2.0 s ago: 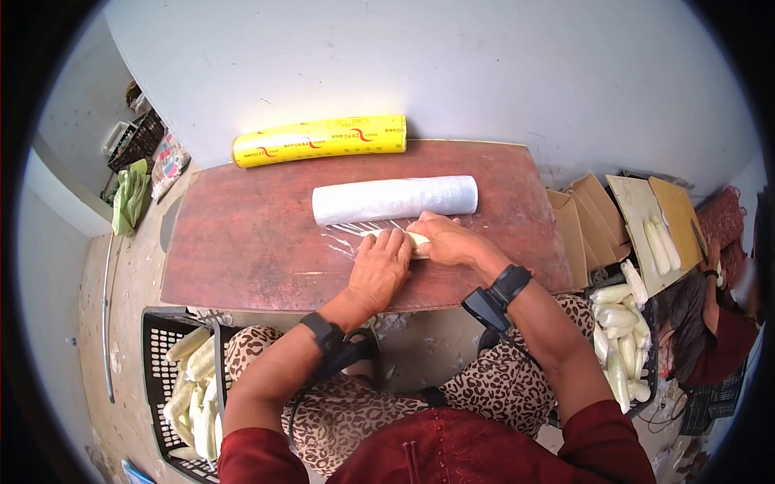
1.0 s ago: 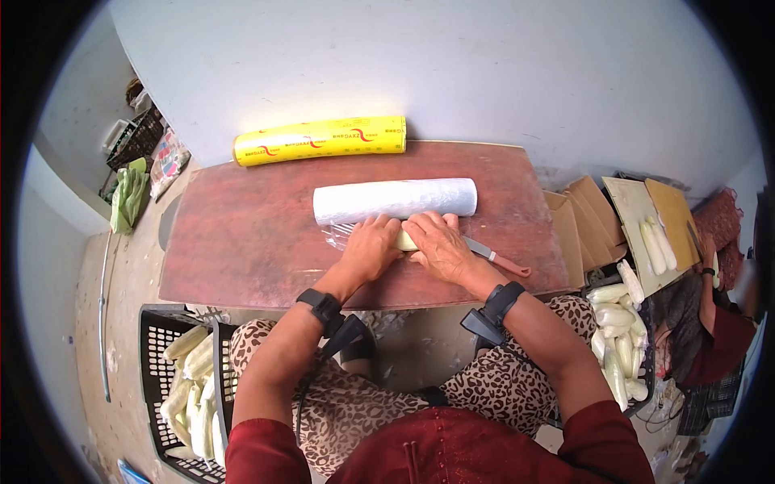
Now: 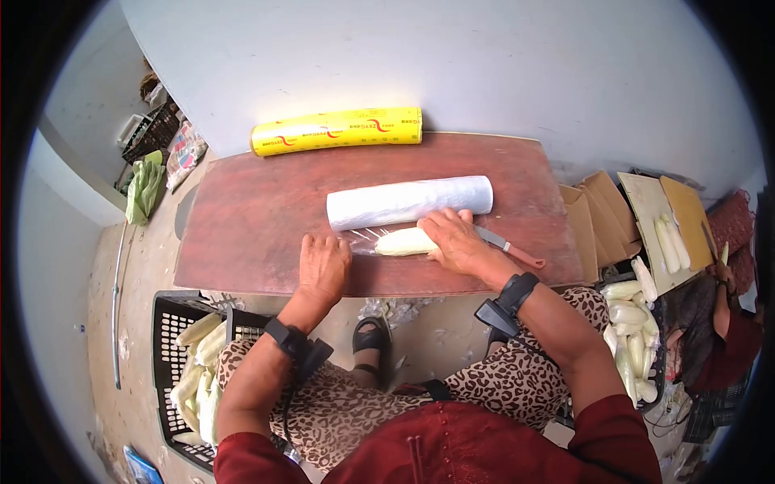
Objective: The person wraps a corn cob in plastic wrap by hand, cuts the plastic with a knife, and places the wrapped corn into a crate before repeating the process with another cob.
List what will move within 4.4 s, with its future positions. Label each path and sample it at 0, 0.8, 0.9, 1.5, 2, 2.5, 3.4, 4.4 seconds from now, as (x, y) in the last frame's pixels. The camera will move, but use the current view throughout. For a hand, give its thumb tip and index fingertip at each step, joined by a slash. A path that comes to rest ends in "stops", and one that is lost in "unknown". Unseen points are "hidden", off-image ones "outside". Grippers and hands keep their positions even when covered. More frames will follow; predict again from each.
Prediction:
pale corn cob: (412, 241) (411, 242) (411, 241) (413, 250) (413, 250) (411, 250) (415, 254) (420, 257)
left hand: (339, 255)/(340, 250) (339, 266)/(337, 242) (340, 264)/(338, 255) (326, 266)/(325, 267) (368, 231)/(369, 221) (402, 274)/(400, 245) (376, 250)/(370, 248) (423, 275)/(417, 230)
right hand: (430, 257)/(423, 230) (431, 257)/(425, 234) (430, 256)/(425, 234) (437, 262)/(425, 240) (436, 257)/(427, 240) (435, 260)/(425, 237) (442, 266)/(427, 240) (437, 257)/(428, 248)

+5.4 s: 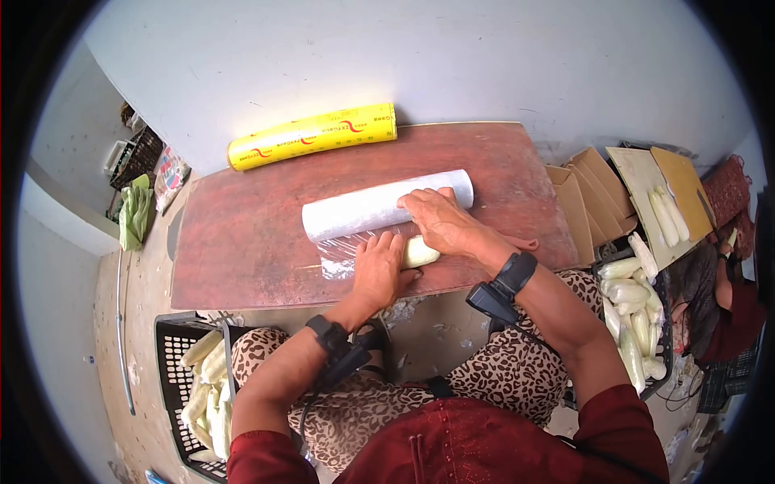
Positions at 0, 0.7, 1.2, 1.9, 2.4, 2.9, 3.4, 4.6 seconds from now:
left hand: (414, 275)/(403, 243) (411, 278)/(402, 248) (411, 279)/(400, 249) (409, 279)/(400, 250) (407, 278)/(402, 247) (398, 281)/(393, 248) (358, 278)/(348, 269) (407, 273)/(401, 240)
right hand: (422, 222)/(405, 210) (427, 194)/(405, 180) (449, 201)/(445, 205) (467, 239)/(465, 234) (431, 240)/(432, 220) (425, 272)/(419, 246) (424, 273)/(421, 247) (473, 246)/(471, 228)

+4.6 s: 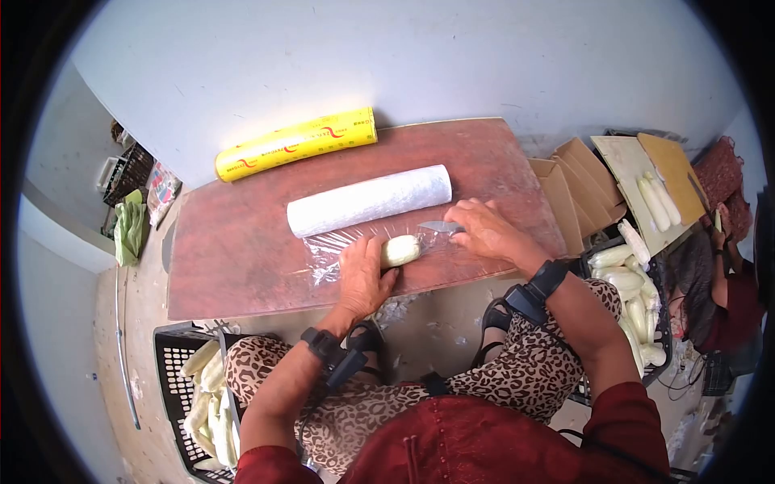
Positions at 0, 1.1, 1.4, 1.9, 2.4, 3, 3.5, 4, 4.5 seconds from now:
knife with a red-orange handle: (461, 227) (520, 219) (416, 227) (328, 242) (322, 244) (385, 226) (528, 213) (506, 218) (511, 221)
right hand: (457, 242)/(454, 224) (548, 211)/(554, 210) (475, 216)/(472, 212) (382, 224)/(381, 218) (361, 236)/(364, 229) (416, 218)/(409, 217) (552, 212)/(547, 212) (519, 225)/(528, 223) (416, 274)/(403, 246)

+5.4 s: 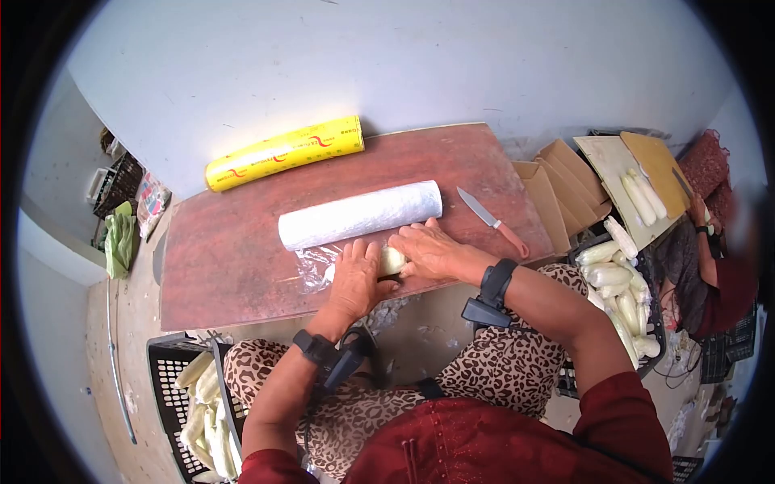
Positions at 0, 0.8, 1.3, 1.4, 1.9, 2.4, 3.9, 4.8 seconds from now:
pale corn cob: (378, 263) (382, 264) (380, 266) (380, 265) (382, 274) (391, 295) (375, 307) (388, 317)
left hand: (391, 287)/(379, 248) (397, 285)/(384, 252) (398, 286)/(386, 249) (398, 285)/(386, 254) (397, 295)/(386, 266) (406, 314)/(394, 283) (374, 304)/(398, 294) (396, 311)/(412, 302)
right hand: (408, 268)/(401, 250) (398, 230)/(374, 209) (393, 224)/(372, 208) (393, 223)/(372, 208) (395, 218)/(371, 204) (394, 216)/(368, 198) (420, 229)/(400, 206) (448, 179)/(441, 182)

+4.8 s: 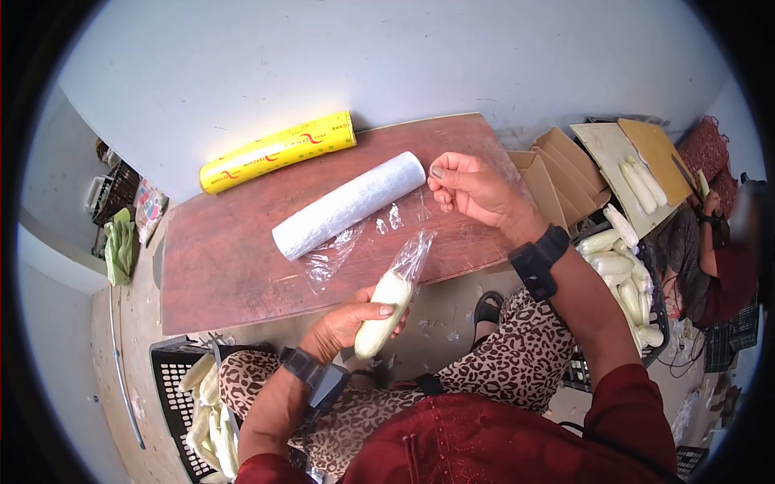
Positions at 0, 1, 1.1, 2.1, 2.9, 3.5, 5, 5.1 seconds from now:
pale corn cob: (383, 315) (382, 309) (380, 310) (378, 313) (383, 307) (389, 299) (397, 279) (401, 282)
left hand: (390, 309)/(407, 299) (387, 301)/(406, 291) (385, 301)/(404, 290) (384, 297)/(402, 293) (371, 270)/(409, 285) (410, 295)/(406, 273) (381, 272)/(387, 250) (388, 277)/(391, 251)
right hand: (438, 171)/(432, 174) (425, 193)/(425, 193) (433, 192)/(430, 186) (438, 206)/(435, 195) (411, 230)/(411, 237) (414, 237)/(408, 234) (410, 220)/(416, 230) (410, 223)/(416, 233)

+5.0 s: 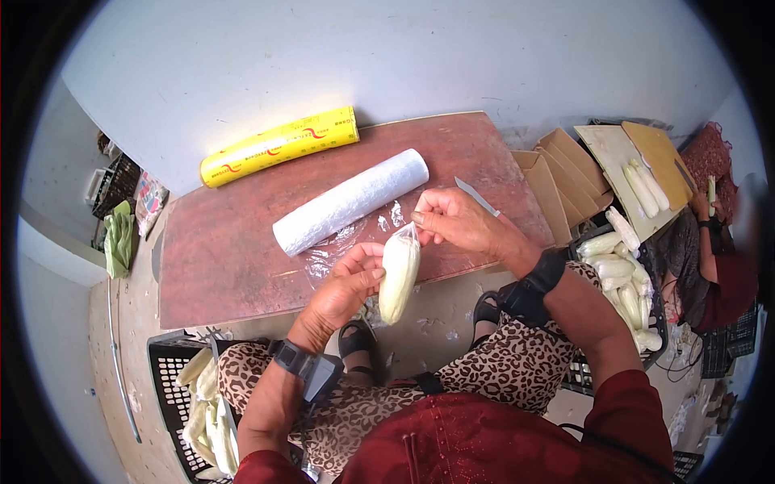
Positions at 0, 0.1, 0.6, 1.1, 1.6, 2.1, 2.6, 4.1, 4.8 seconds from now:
pale corn cob: (398, 277) (403, 280) (414, 281) (386, 278) (386, 256) (397, 278) (416, 292) (409, 279) (414, 281)
left hand: (383, 269)/(389, 247) (389, 275)/(393, 249) (412, 291)/(412, 262) (411, 275)/(396, 254) (403, 276)/(383, 242) (389, 257)/(397, 250) (411, 281)/(418, 262) (420, 266)/(417, 241) (432, 269)/(421, 247)
right hand: (413, 217)/(418, 228) (413, 220)/(418, 230) (406, 234)/(411, 237) (417, 222)/(424, 229) (415, 210)/(421, 220) (417, 206)/(420, 218) (412, 218)/(416, 229) (416, 203)/(415, 212) (419, 210)/(422, 215)

